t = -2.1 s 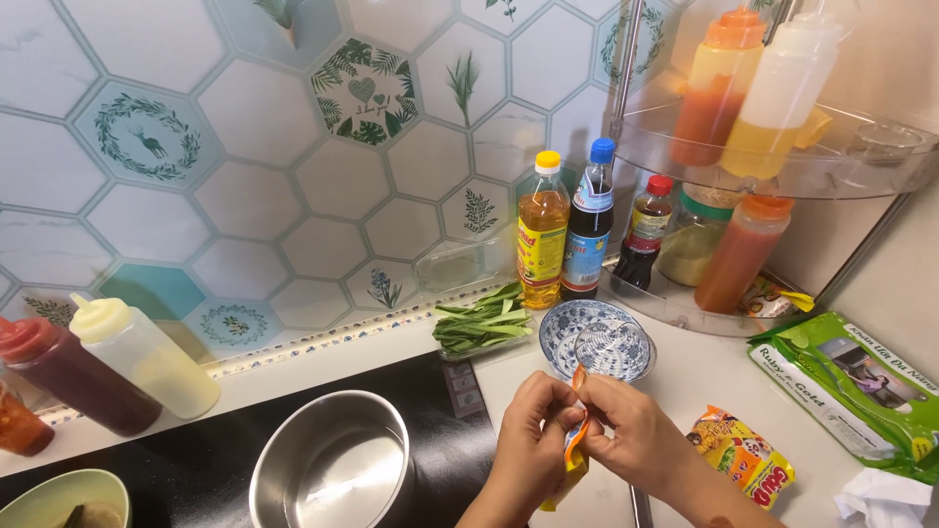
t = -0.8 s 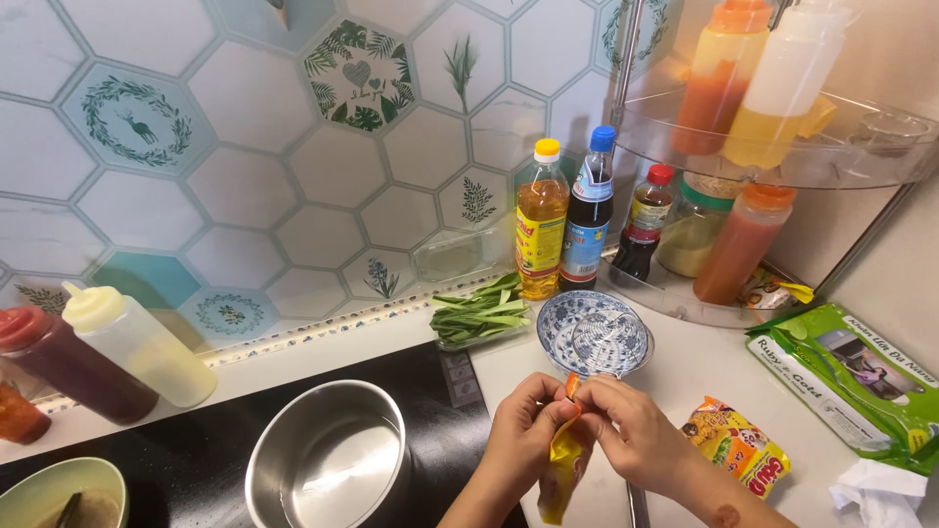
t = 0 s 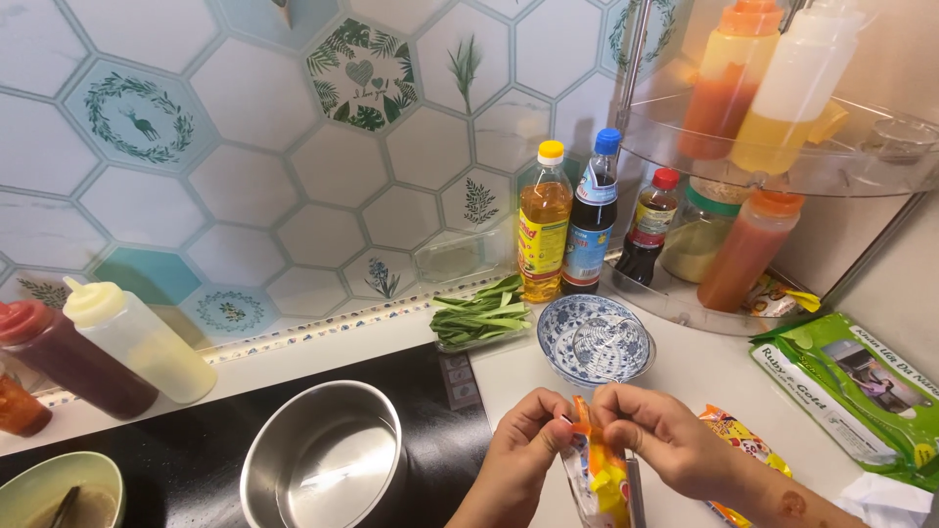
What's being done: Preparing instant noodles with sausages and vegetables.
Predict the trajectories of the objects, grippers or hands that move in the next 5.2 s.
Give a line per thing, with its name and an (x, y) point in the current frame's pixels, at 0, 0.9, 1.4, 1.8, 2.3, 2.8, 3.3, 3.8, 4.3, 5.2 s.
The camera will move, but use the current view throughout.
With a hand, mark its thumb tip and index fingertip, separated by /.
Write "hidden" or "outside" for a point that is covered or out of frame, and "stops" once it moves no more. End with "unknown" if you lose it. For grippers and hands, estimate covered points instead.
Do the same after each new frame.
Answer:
yellow-orange instant noodle packet: (597, 472) (552, 463) (573, 464) (577, 455) (581, 455) (566, 448) (570, 460) (589, 459) (582, 460) (576, 444)
left hand: (561, 419)/(560, 421) (562, 408)/(557, 411) (566, 424)/(569, 410) (561, 415)/(564, 404) (559, 383)/(566, 402) (567, 386)/(569, 389) (561, 390)/(561, 399) (582, 423)/(563, 428) (573, 415)/(564, 419) (571, 417)/(563, 395)
right hand: (608, 432)/(613, 436) (574, 422)/(585, 418) (584, 406)/(589, 411) (584, 399)/(596, 407) (603, 398)/(607, 406) (584, 404)/(594, 406) (583, 426)/(601, 432) (602, 441)/(604, 429) (596, 440)/(598, 433) (591, 406)/(596, 407)

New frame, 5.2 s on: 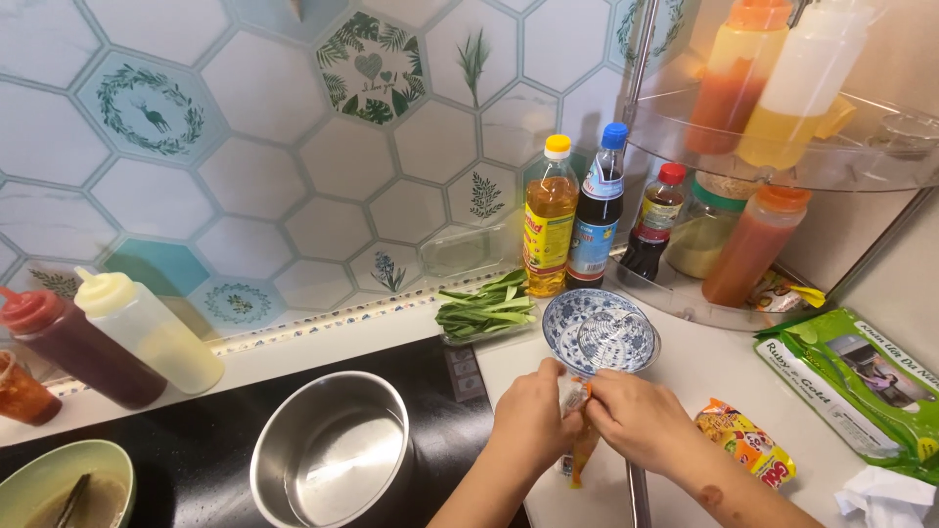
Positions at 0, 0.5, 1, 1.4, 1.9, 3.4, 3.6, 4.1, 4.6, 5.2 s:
yellow-orange instant noodle packet: (577, 437) (572, 452) (567, 439) (577, 436) (586, 404) (559, 486) stops
orange-yellow instant noodle packet: (745, 444) (745, 444) (745, 444) (745, 444) (745, 444) (738, 417) (720, 414) (600, 428) (552, 435) (562, 450)
left hand: (572, 411)/(564, 389) (556, 400)/(575, 387) (562, 398)/(553, 369) (571, 418)/(576, 392) (564, 421)/(559, 406) (647, 417)/(625, 359) (701, 423)/(672, 369) (598, 433)/(582, 401) (547, 414)/(549, 386) (560, 406)/(565, 398)
right hand: (592, 400)/(597, 401) (596, 402)/(602, 397) (584, 435)/(580, 415) (588, 404)/(583, 394) (615, 386)/(617, 379) (722, 405)/(727, 390) (700, 392)/(680, 366) (614, 396)/(598, 370) (581, 369)/(580, 364) (580, 380)/(570, 370)

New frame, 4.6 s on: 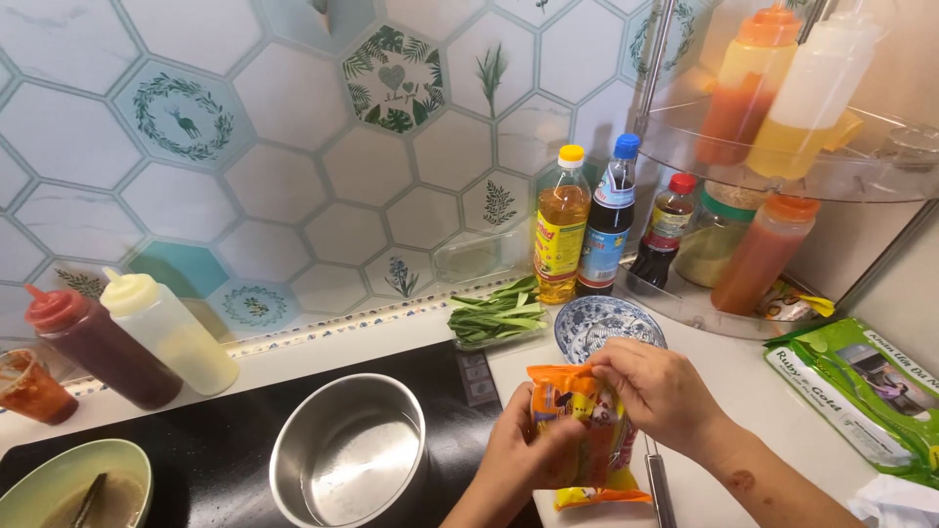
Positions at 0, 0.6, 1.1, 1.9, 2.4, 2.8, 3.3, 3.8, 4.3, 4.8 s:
orange-yellow instant noodle packet: (581, 425) (586, 421) (560, 372) (563, 389) (581, 420) (594, 430) (603, 414) (580, 396) (597, 392) (589, 408)
left hand: (568, 412)/(569, 386) (581, 405)/(584, 398) (564, 374)/(559, 372) (572, 377)/(565, 373) (584, 392)/(575, 381) (584, 398)/(583, 390) (588, 390)/(588, 382) (579, 384)/(572, 375) (576, 382)/(571, 374) (585, 390)/(570, 387)
right hand: (600, 370)/(600, 365) (600, 380)/(591, 370) (577, 393)/(572, 366) (589, 389)/(584, 370) (594, 395)/(599, 391) (600, 397)/(598, 402) (612, 401)/(612, 400) (585, 389)/(588, 390) (588, 386)/(586, 381) (590, 396)/(607, 397)

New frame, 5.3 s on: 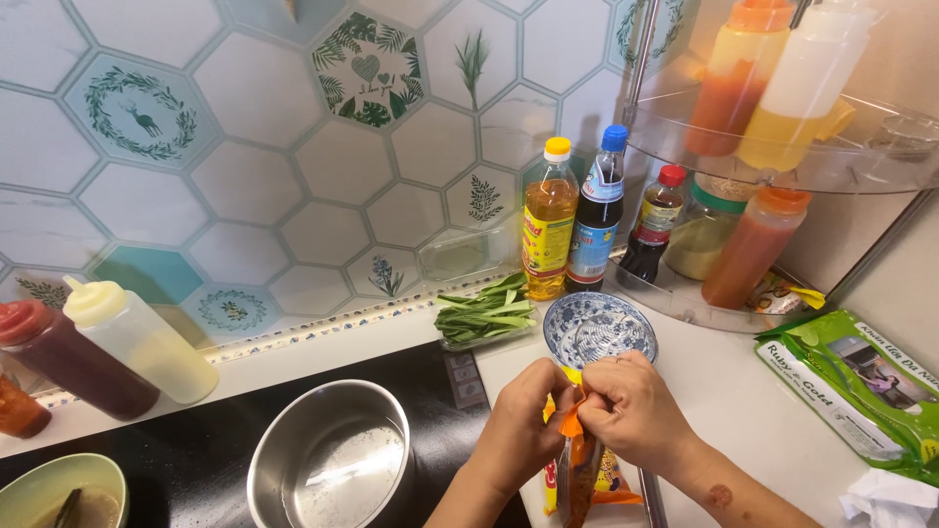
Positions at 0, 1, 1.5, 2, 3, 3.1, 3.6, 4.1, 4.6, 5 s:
orange-yellow instant noodle packet: (577, 458) (552, 440) (567, 463) (580, 460) (560, 405) (565, 412) (601, 427) (616, 445) (643, 445) (677, 452)
left hand: (575, 398)/(561, 393) (564, 391)/(559, 384) (564, 399)/(560, 394) (568, 396)/(567, 398) (534, 363)/(552, 366) (537, 368)/(553, 369) (589, 437)/(588, 424) (606, 398)/(586, 374) (618, 368)/(605, 367) (651, 387)/(642, 395)
right hand: (591, 401)/(610, 404) (578, 399)/(588, 398) (584, 404)/(595, 407) (595, 403)/(600, 410) (586, 423)/(583, 403) (598, 421)/(599, 410) (630, 417)/(626, 416) (634, 431)/(627, 426) (680, 427)/(671, 425) (711, 443)/(705, 438)

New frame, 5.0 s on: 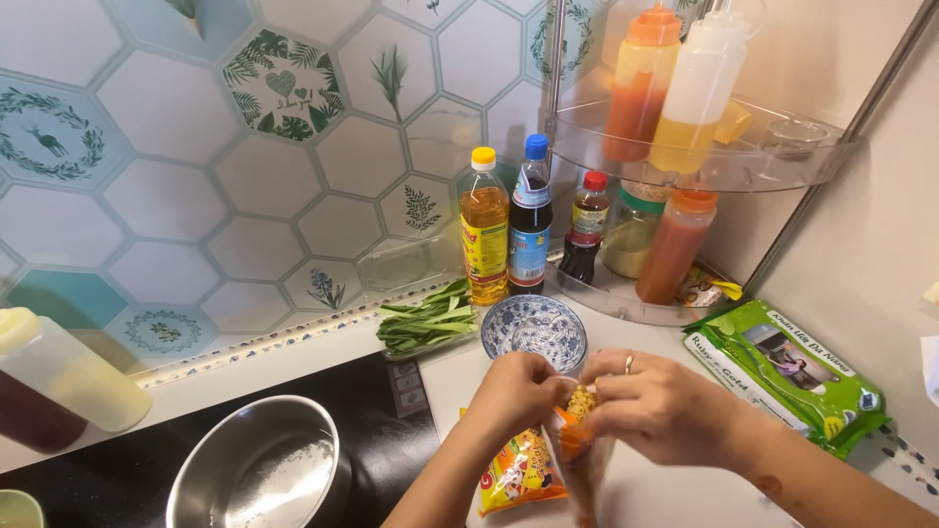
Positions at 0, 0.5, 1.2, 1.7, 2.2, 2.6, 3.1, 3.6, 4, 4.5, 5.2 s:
orange-yellow instant noodle packet: (581, 443) (577, 411) (574, 417) (591, 407) (580, 386) (599, 374) (608, 363) (640, 399) (637, 419) (636, 432) hidden
left hand: (565, 382)/(560, 391) (561, 358)/(565, 360) (547, 353)/(541, 362) (578, 440)/(569, 387) (578, 432)/(567, 382) (582, 420)/(576, 386) (574, 392)/(569, 372) (617, 417)/(612, 401) (633, 432)/(623, 418) (530, 413)/(527, 402) (424, 368)/(407, 367)
right hand: (602, 431)/(593, 427) (606, 448)/(604, 437) (606, 439)/(593, 434) (573, 360)/(570, 357) (602, 374)/(593, 360) (636, 351)/(608, 333) (643, 328)/(623, 311) (656, 368)/(641, 373) (630, 390)/(622, 369) (625, 415)/(628, 392) (430, 344)/(415, 308)

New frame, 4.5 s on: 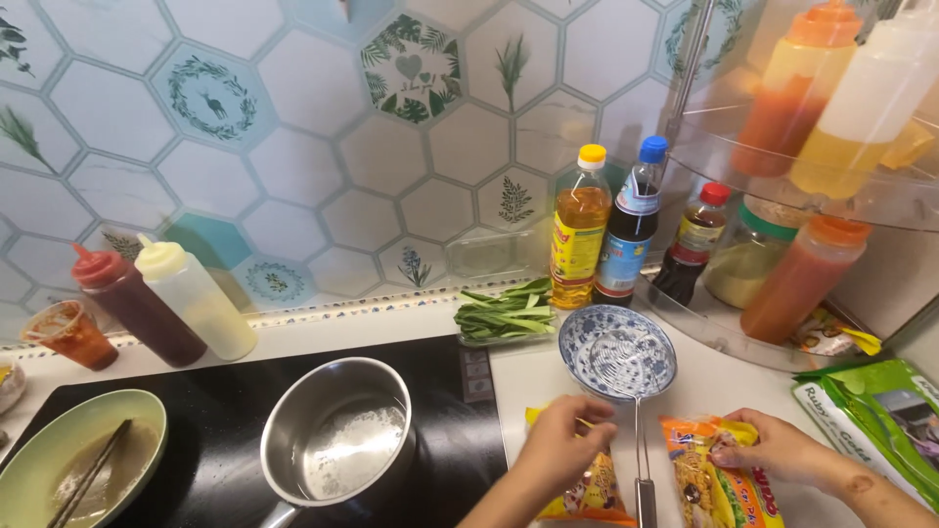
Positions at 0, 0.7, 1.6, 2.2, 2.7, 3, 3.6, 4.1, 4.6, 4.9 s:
orange-yellow instant noodle packet: (722, 474) hidden hidden hidden (517, 420) stops
handful of leafy greens: hidden (482, 304) (493, 274) (466, 229) (283, 439) (239, 453) stops
pair of dark chopsticks: (88, 477) (88, 477) (88, 477) (88, 477) (88, 477) (88, 477) (147, 463) (328, 385) (365, 410) (371, 415)
stainless steel saucepan: (337, 431) (337, 431) (337, 431) (337, 431) (337, 431) (337, 431) (337, 431) (337, 431) (368, 410) (371, 415)
left hand: (609, 429)/(605, 416) (501, 360)/(484, 355) (490, 314)/(487, 303) (429, 277)/(427, 263) (248, 368)/(251, 356) (136, 450)/(130, 446) (149, 467)/(154, 456) (283, 413)/(305, 417) outside outside
right hand: (712, 453)/(717, 428) (507, 336)/(497, 298) (503, 299)/(498, 291) (484, 251)/(477, 248) (331, 413)/(345, 392) (329, 398)/(337, 386) (287, 394)/(292, 367) (335, 373)/(345, 377) (374, 378)/(371, 400) (378, 395)/(374, 405)

